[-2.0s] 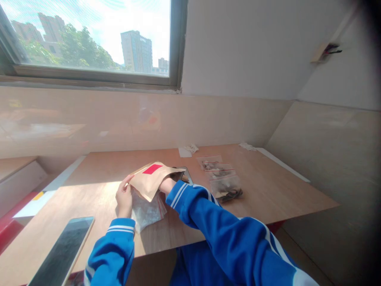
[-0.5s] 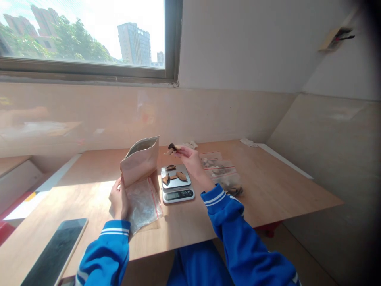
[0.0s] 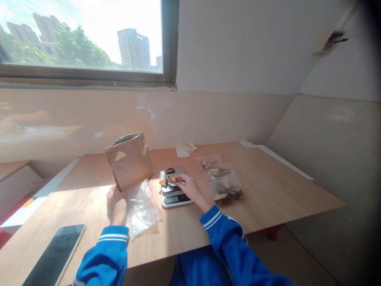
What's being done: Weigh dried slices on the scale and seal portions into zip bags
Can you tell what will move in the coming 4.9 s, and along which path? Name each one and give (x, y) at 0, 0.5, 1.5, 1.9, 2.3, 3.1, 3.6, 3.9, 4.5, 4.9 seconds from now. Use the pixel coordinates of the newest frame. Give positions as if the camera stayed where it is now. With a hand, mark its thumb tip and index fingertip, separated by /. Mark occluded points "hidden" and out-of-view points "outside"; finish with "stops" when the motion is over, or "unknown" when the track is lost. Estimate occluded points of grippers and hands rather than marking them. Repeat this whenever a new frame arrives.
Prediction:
handful of dried brown slices: (170, 180) (176, 178) (181, 174) (180, 173) (175, 177) stops
left hand: (116, 186)/(121, 184) (115, 188)/(114, 186) (119, 191)/(113, 183) (118, 191)/(113, 184) (117, 191)/(112, 184) (118, 192)/(112, 184) (118, 193)/(113, 184) (119, 192)/(113, 185) (120, 189)/(113, 184) (122, 188)/(117, 183)
right hand: (175, 182)/(173, 180) (176, 179)/(174, 176) (182, 172)/(181, 169) (190, 170)/(190, 168) (195, 170)/(195, 169) (200, 177)/(196, 171) (194, 178)/(190, 175) (192, 176)/(189, 174) (198, 181)/(194, 174) (197, 177)/(195, 171)

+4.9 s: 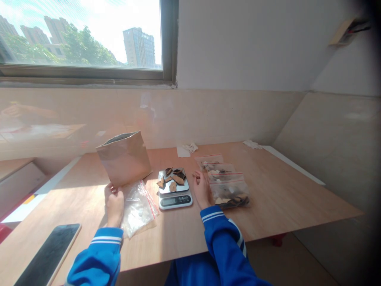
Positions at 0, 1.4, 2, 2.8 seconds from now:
left hand: (119, 188)/(114, 183) (119, 188)/(105, 185) (120, 193)/(118, 187) (123, 185)/(114, 182)
right hand: (197, 179)/(194, 172) (198, 184)/(192, 183) (197, 185)/(191, 183) (193, 186)/(187, 185)

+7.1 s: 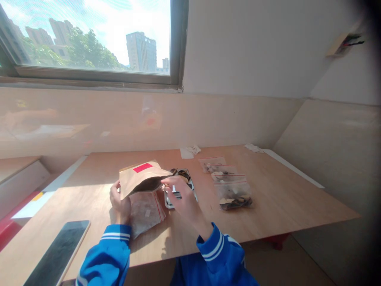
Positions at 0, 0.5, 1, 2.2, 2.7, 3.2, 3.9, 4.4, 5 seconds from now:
brown kraft paper pouch: (142, 178) (136, 167) (139, 166) hidden hidden hidden (139, 156) stops
right hand: (170, 189)/(161, 184) (199, 190)/(190, 186) (190, 185)/(186, 181) (204, 192)/(198, 189) (200, 193)/(191, 184) (202, 191)/(196, 182) (201, 188)/(197, 185) (197, 190)/(191, 181) (204, 189)/(196, 188)

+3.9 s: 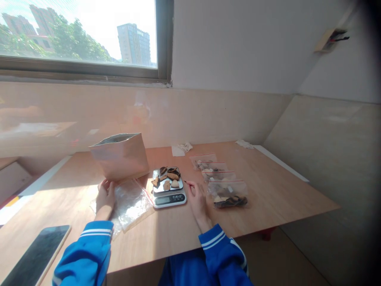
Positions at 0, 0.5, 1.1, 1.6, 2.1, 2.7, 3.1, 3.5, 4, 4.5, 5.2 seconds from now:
clear zip bag with red seal: (131, 203) (131, 203) (131, 211) (134, 200) (138, 174) (154, 179) (153, 184) (136, 188) (138, 192) (143, 192) (146, 194)
left hand: (113, 183)/(108, 179) (111, 185)/(105, 181) (139, 200)/(137, 196) (138, 198)/(138, 192) (152, 201)/(154, 191) (152, 194)/(151, 182) (129, 183)/(130, 179) (117, 187)/(117, 181) (122, 188)/(122, 182) (128, 188)/(128, 183) (131, 187)/(130, 183)
right hand: (190, 186)/(187, 184) (186, 189)/(180, 180) (192, 188)/(185, 187) (192, 189)/(185, 189) (159, 185)/(156, 179) (153, 191)/(154, 191) (174, 172)/(172, 171) (176, 181)/(180, 175) (179, 184)/(184, 182) (173, 172)/(176, 173) (166, 187)/(162, 185)

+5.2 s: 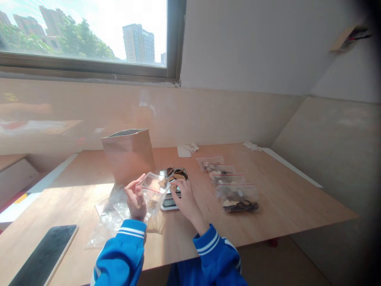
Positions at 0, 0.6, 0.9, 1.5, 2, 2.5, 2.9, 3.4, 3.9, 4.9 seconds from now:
clear zip bag with red seal: (153, 195) (154, 196) (153, 197) (146, 197) (147, 196) (147, 197) (145, 196) (146, 195) (146, 195) hidden
handful of dried brown slices: (176, 174) (174, 174) (172, 174) (177, 174) (177, 174) (178, 174) (176, 173) (174, 173) (166, 168) hidden
left hand: (139, 187)/(138, 183) (141, 190)/(140, 185) (141, 192)/(139, 186) (134, 195)/(132, 189) (134, 193)/(132, 188) (133, 193)/(133, 187) stops
right hand: (174, 188)/(170, 186) (180, 174)/(179, 173) (177, 174)/(170, 175) (165, 190)/(163, 185) (170, 172)/(163, 171) (170, 186)/(168, 186) (163, 172)/(156, 168) (176, 179)/(175, 175) (165, 173)/(164, 165) (171, 177)/(166, 170)

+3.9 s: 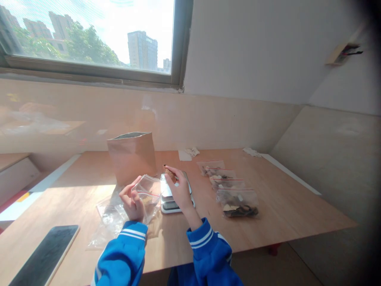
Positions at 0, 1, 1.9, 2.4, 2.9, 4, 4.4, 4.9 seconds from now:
clear zip bag with red seal: (149, 197) hidden (148, 200) (154, 192) (172, 200) (175, 208) stops
handful of dried brown slices: (169, 171) hidden (150, 212) (156, 197) (172, 206) (174, 214) stops
right hand: (168, 175)/(166, 168) (172, 180)/(167, 173) (167, 185)/(168, 182) (166, 188)/(170, 183) (189, 188)/(182, 189) (197, 196)/(192, 200) (200, 196)/(196, 197) (202, 196)/(195, 198)

